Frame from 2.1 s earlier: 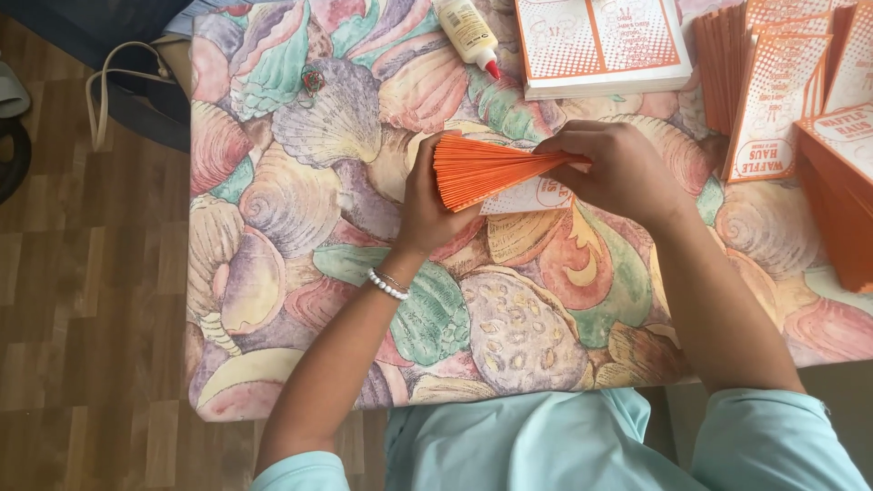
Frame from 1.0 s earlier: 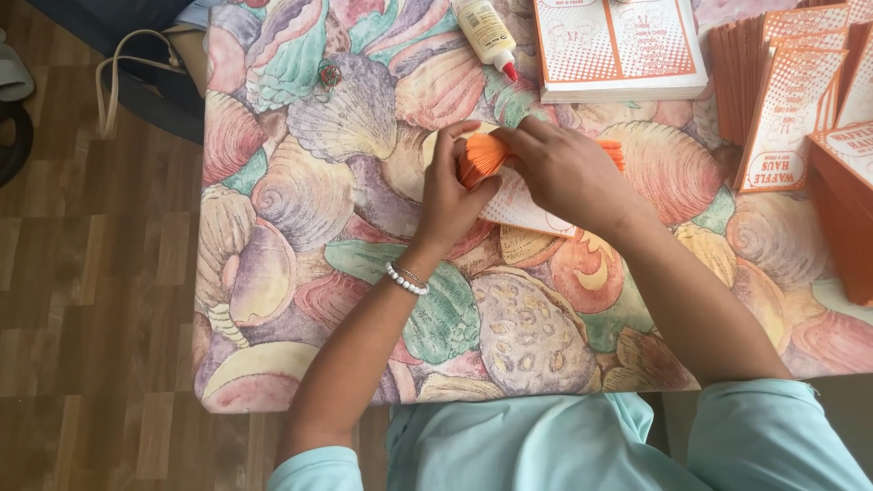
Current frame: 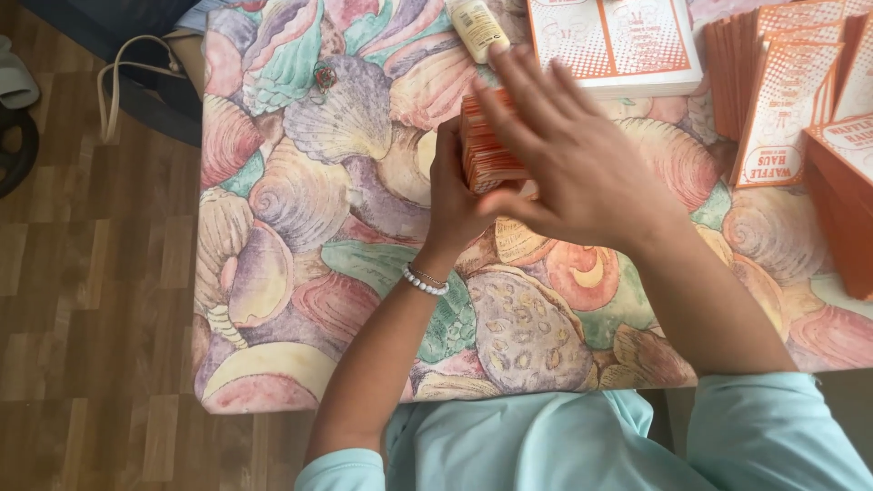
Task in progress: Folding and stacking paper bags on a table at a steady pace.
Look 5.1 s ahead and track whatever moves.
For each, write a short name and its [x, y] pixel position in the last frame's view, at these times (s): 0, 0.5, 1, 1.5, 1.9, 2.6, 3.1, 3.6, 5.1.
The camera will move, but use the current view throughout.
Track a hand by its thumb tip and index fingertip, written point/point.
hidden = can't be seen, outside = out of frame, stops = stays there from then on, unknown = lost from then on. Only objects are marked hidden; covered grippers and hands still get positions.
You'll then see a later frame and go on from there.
stack of orange and white paper bags: [499, 147] [513, 147] [500, 152] [526, 145] [525, 151] [531, 156] [534, 163] [521, 172] [575, 160]
left hand: [530, 171]/[488, 121] [523, 174]/[485, 130] [496, 174]/[455, 74] [500, 123]/[498, 116] [523, 142]/[525, 113] [514, 152]/[510, 101] [514, 147]/[523, 139] [513, 156]/[509, 131] [599, 205]/[561, 52]
right hand: [485, 209]/[480, 85] [523, 203]/[497, 82] [490, 173]/[485, 97] [555, 165]/[540, 103] [556, 144]/[543, 117] [572, 149]/[568, 94] [561, 150]/[549, 117] [520, 160]/[516, 134] [599, 138]/[577, 132]

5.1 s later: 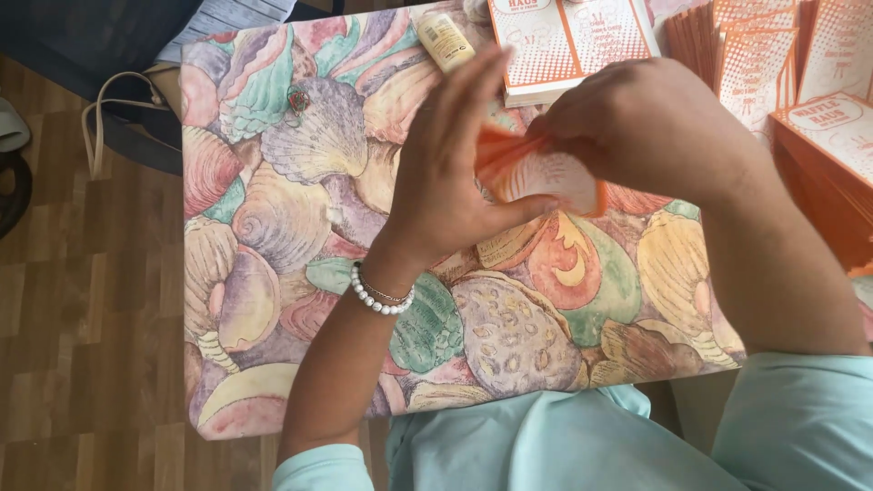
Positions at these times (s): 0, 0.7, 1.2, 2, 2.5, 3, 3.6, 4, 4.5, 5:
stack of orange and white paper bags: [535, 164] [488, 179] [460, 148] [463, 184] [502, 178] [509, 178] stops
left hand: [558, 207]/[503, 64] [457, 185]/[451, 181] [454, 202]/[394, 113] [486, 208]/[452, 154] [496, 202]/[464, 159] [497, 198]/[463, 169] [521, 226]/[467, 133] [516, 208]/[459, 142] [503, 186]/[485, 111] [494, 188]/[499, 152]
right hand: [555, 141]/[534, 137] [487, 179]/[480, 123] [491, 153]/[489, 115] [467, 225]/[456, 131] [616, 127]/[530, 68] [541, 204]/[515, 131] [604, 184]/[585, 94] [564, 195]/[533, 146] [565, 181]/[539, 124] [550, 168]/[552, 146]

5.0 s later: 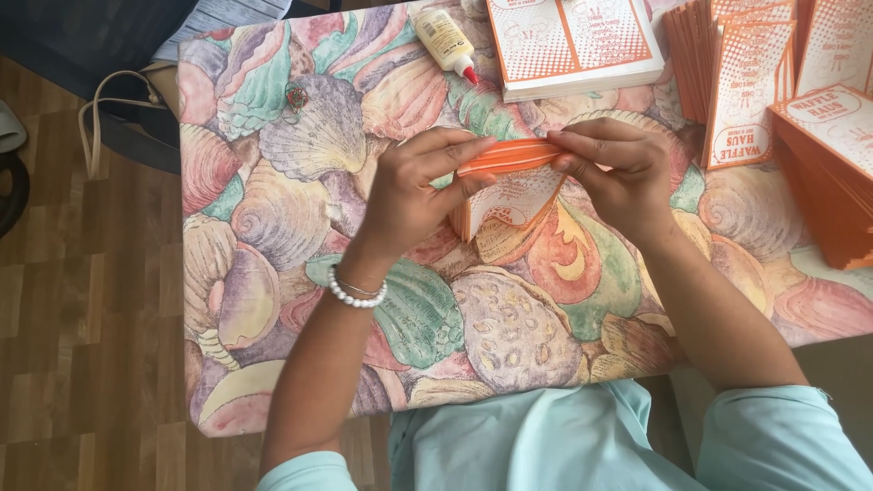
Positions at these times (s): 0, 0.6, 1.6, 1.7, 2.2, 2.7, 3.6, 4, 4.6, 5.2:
stack of orange and white paper bags: [513, 169] [514, 154] [522, 165] [524, 164] [521, 164] [518, 157] [514, 163] [512, 161] [538, 187] [547, 187]
left hand: [493, 181]/[498, 145] [470, 135]/[472, 101] [503, 145]/[477, 114] [503, 143]/[477, 113] [492, 138]/[484, 140] [479, 132]/[478, 129] [466, 141]/[479, 154] [461, 137]/[476, 151] [483, 253]/[501, 107] [487, 241]/[519, 117]
right hand: [549, 162]/[551, 140] [595, 159]/[576, 96] [595, 119]/[558, 79] [612, 120]/[557, 81] [559, 209]/[552, 96] [539, 173]/[542, 125] [555, 178]/[562, 87] [527, 175]/[534, 141] [503, 168]/[511, 155] [528, 190]/[503, 97]

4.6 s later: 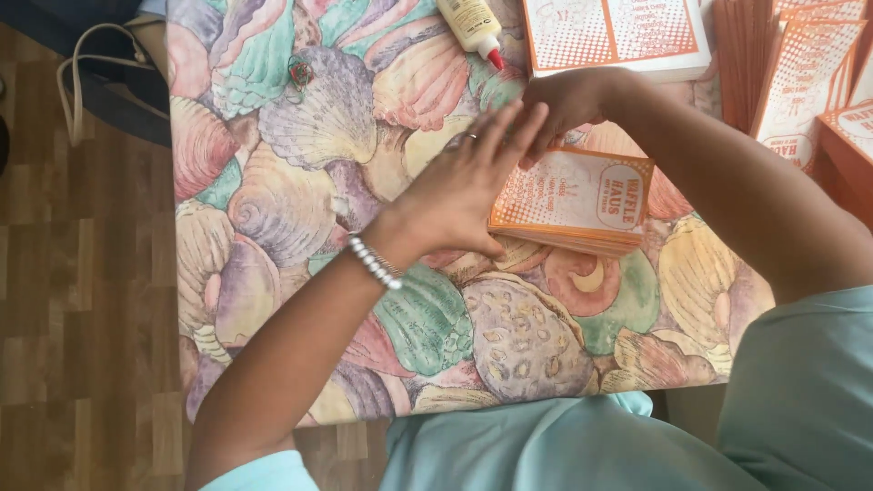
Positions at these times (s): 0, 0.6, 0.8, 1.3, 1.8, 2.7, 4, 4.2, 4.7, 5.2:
left hand: [502, 263]/[537, 109] [504, 246]/[552, 116] [505, 242]/[551, 127] [505, 231]/[543, 133] [498, 242]/[538, 141] [515, 216]/[530, 197] [528, 204]/[520, 164] [532, 225]/[513, 185] [495, 229]/[523, 159] [494, 231]/[524, 164]
right hand: [527, 168]/[536, 154] [556, 199]/[534, 91] [573, 263]/[557, 111] [583, 250]/[552, 117] [579, 251]/[551, 120] [545, 224]/[542, 178] [526, 237]/[528, 160] [534, 231]/[528, 171] [570, 252]/[560, 130] [583, 250]/[552, 127]

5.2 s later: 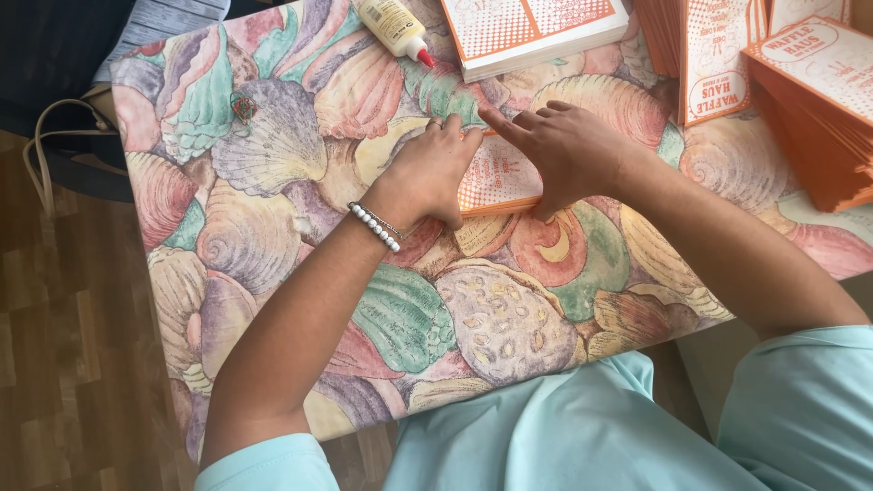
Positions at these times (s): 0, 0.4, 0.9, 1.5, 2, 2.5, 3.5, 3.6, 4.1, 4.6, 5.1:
stack of orange and white paper bags: [513, 170] [521, 166] [526, 158] [529, 159] [525, 161] [517, 163] [510, 166] [508, 168] [520, 173] [503, 148] [428, 131]
left hand: [453, 220]/[469, 150] [458, 224]/[481, 138] [457, 223]/[491, 120] [449, 216]/[495, 111] [453, 221]/[491, 108] [460, 219]/[480, 111] [488, 172]/[475, 128] [488, 175]/[474, 131] [490, 174]/[470, 115] [477, 162]/[388, 102] [426, 159]/[400, 143]
right hand: [541, 222]/[485, 109] [557, 224]/[510, 95] [562, 208]/[598, 86] [562, 209]/[614, 89] [550, 186]/[593, 68] [479, 180]/[489, 131] [495, 173]/[495, 126] [498, 160]/[492, 115] [481, 147]/[489, 126] [486, 121]/[500, 115] [465, 153]/[455, 92]

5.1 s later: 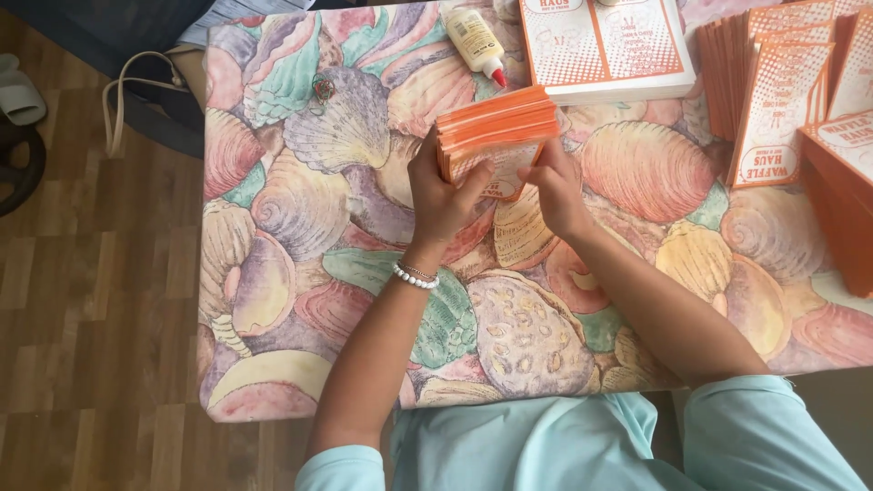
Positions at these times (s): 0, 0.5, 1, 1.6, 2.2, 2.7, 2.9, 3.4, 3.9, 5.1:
stack of orange and white paper bags: [498, 139] [468, 158] [515, 142] [475, 163] [525, 147] [527, 156] [522, 158] [520, 163] [517, 162] [530, 151]
left hand: [498, 161]/[476, 143] [502, 160]/[474, 140] [503, 171]/[484, 145] [504, 190]/[439, 97] [518, 159]/[490, 159] [516, 167]/[493, 168] [520, 170]/[500, 160] [502, 168]/[505, 147] [503, 151]/[502, 135] [517, 152]/[497, 144]
right hand: [521, 168]/[524, 111] [466, 190]/[462, 101] [618, 116]/[528, 68] [466, 210]/[456, 119] [637, 122]/[556, 60] [550, 191]/[556, 143] [551, 171]/[560, 148] [552, 162]/[557, 129] [551, 134]/[533, 121] [539, 172]/[568, 86]

